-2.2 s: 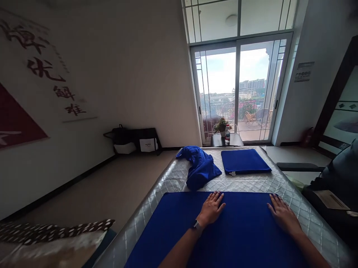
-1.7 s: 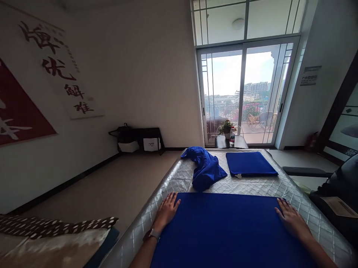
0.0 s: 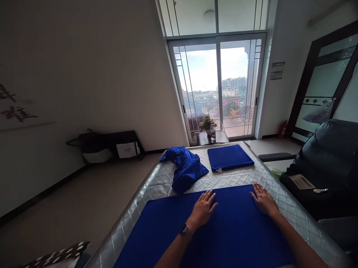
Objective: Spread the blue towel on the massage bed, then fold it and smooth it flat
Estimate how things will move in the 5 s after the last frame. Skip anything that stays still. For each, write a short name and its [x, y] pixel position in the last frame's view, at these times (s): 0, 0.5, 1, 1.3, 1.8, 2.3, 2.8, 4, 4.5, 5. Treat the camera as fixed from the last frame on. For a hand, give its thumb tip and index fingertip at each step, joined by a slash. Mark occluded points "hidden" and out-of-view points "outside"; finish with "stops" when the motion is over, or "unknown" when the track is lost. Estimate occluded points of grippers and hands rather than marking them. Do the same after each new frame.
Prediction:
left hand: [215, 203]/[214, 193] [161, 208]/[162, 200] [158, 208]/[157, 200] [156, 210]/[157, 202] [160, 206]/[159, 198] [198, 217]/[197, 202] [145, 240]/[144, 224] [170, 246]/[167, 225] [163, 262]/[167, 240] [158, 242]/[157, 226]
right hand: [252, 194]/[254, 185] [252, 194]/[254, 185] [208, 201]/[209, 191] [206, 204]/[209, 193] [256, 194]/[259, 185] [257, 194]/[259, 185] [252, 196]/[251, 187] [250, 228]/[247, 212] [257, 246]/[257, 226] [257, 227]/[254, 211]

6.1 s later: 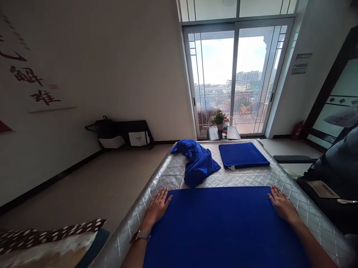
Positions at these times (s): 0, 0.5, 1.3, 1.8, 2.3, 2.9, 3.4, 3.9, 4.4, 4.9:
left hand: [170, 198]/[168, 189] [169, 197]/[168, 188] [169, 197]/[170, 189] [169, 197]/[170, 189] [168, 200]/[170, 191] [175, 196]/[175, 189] [218, 203]/[217, 191] [181, 200]/[180, 190] [177, 202]/[180, 193] unknown
right hand: [270, 197]/[271, 188] [270, 197]/[271, 188] [271, 199]/[272, 189] [273, 199]/[268, 192] [209, 204]/[211, 192] [270, 196]/[271, 187] [269, 196]/[270, 186] [271, 197]/[271, 187] [210, 206]/[212, 193] [267, 199]/[270, 189]

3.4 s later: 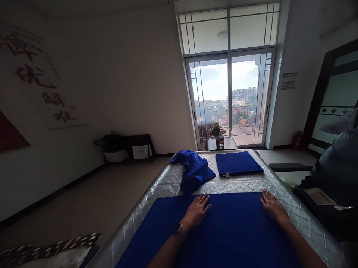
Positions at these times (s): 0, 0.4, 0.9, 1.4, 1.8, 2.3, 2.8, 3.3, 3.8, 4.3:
left hand: [210, 207]/[210, 196] [175, 205]/[175, 196] [171, 208]/[175, 200] unknown
right hand: [261, 201]/[263, 191] [262, 201]/[263, 192] [201, 209]/[204, 198] [258, 202]/[261, 193] [261, 203]/[263, 193] [261, 204]/[263, 194] [257, 201]/[259, 192] [206, 208]/[209, 197] [260, 201]/[262, 193] [260, 201]/[262, 193]

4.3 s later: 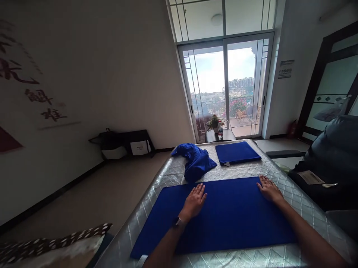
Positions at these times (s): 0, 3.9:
left hand: [204, 195]/[203, 185] [258, 244]/[248, 236]
right hand: [258, 184]/[260, 177] [217, 258]/[221, 248]

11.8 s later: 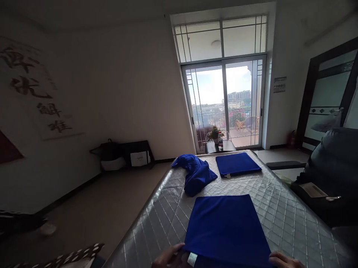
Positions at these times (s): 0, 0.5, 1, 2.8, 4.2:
blue towel with white tag: hidden hidden [218, 205] [224, 222] [224, 222]

